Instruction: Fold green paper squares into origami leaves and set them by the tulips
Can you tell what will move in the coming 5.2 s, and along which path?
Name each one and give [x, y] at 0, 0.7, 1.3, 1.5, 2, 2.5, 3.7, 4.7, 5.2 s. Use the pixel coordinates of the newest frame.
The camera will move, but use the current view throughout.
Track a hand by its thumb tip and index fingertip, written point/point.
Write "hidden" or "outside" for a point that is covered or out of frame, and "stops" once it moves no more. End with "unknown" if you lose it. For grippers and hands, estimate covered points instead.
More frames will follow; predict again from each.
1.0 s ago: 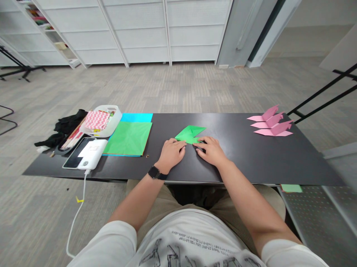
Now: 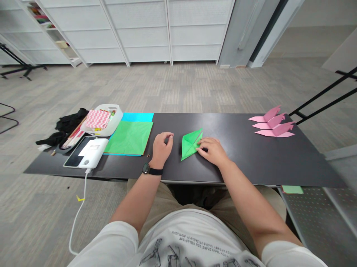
left hand: [170, 137]/[173, 136] [185, 145]/[182, 141] [185, 143]/[184, 138] [180, 141]/[183, 142] [184, 146]/[185, 147] [187, 148]/[187, 149] stops
right hand: [197, 149]/[198, 152] [195, 149]/[192, 149] [196, 151]/[186, 145] [196, 149]/[189, 148] [195, 148]/[192, 148] [198, 143]/[194, 142] [194, 151]/[190, 149] [207, 141]/[203, 139] [205, 144]/[202, 140]

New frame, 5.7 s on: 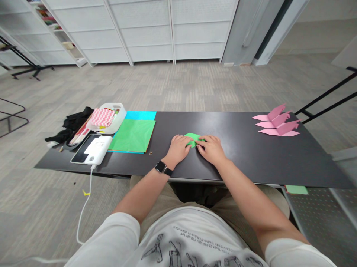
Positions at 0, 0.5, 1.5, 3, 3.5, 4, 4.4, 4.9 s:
left hand: [190, 145]/[194, 142] [179, 142]/[182, 136] [186, 146]/[187, 144] [188, 147]/[187, 148] [189, 147]/[188, 147] [187, 146]/[190, 146] [187, 147]/[194, 150] [185, 148]/[193, 150]

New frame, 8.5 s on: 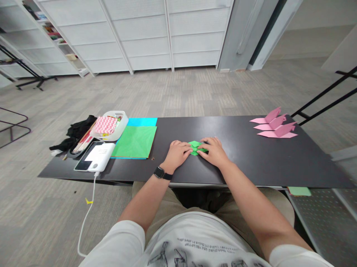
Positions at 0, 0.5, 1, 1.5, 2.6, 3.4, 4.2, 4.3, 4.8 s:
left hand: [192, 151]/[193, 151] [191, 151]/[192, 150] [189, 151]/[193, 152] [189, 153]/[195, 154] [194, 154]/[195, 155] [189, 151]/[190, 153] [191, 151]/[190, 148] [192, 152]/[190, 149] [190, 150]/[191, 142]
right hand: [199, 151]/[198, 150] [200, 150]/[201, 151] [200, 149]/[201, 149] [198, 149]/[198, 145] [206, 147]/[204, 142] [200, 149]/[198, 146] [201, 146]/[199, 144] [201, 147]/[199, 145] [202, 146]/[201, 147]

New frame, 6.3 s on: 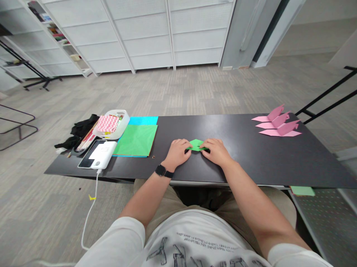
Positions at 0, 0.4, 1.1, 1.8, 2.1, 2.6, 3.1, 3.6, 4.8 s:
folded green origami paper: [196, 145] [196, 145] [196, 146] [195, 146] [195, 146] [197, 146] [196, 146] [193, 147] [196, 138]
left hand: [190, 150]/[192, 149] [194, 153]/[193, 152] [193, 151]/[192, 152] [191, 150]/[193, 150] [190, 151]/[197, 153] [190, 152]/[196, 154] [190, 153]/[196, 154] [184, 154]/[189, 155] [194, 139]/[195, 139]
right hand: [203, 150]/[200, 150] [201, 152]/[199, 151] [200, 150]/[202, 152] [201, 149]/[201, 148] [199, 149]/[200, 147] [205, 149]/[204, 143] [200, 148]/[197, 145] [200, 149]/[198, 146] [209, 139]/[197, 136]

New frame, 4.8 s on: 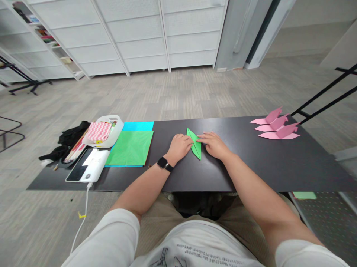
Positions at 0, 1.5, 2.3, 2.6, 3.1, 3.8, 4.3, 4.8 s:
left hand: [193, 145]/[193, 145] [195, 148]/[198, 148] [194, 149]/[197, 148] [193, 148]/[197, 148] [191, 149]/[198, 150] [191, 150]/[198, 152] [191, 150]/[198, 152] [189, 152]/[192, 152]
right hand: [208, 145]/[196, 142] [200, 147]/[200, 148] [200, 147]/[201, 147] [200, 147]/[201, 147] [201, 147]/[198, 142] [204, 146]/[203, 140] [199, 146]/[197, 143] [199, 146]/[197, 143]

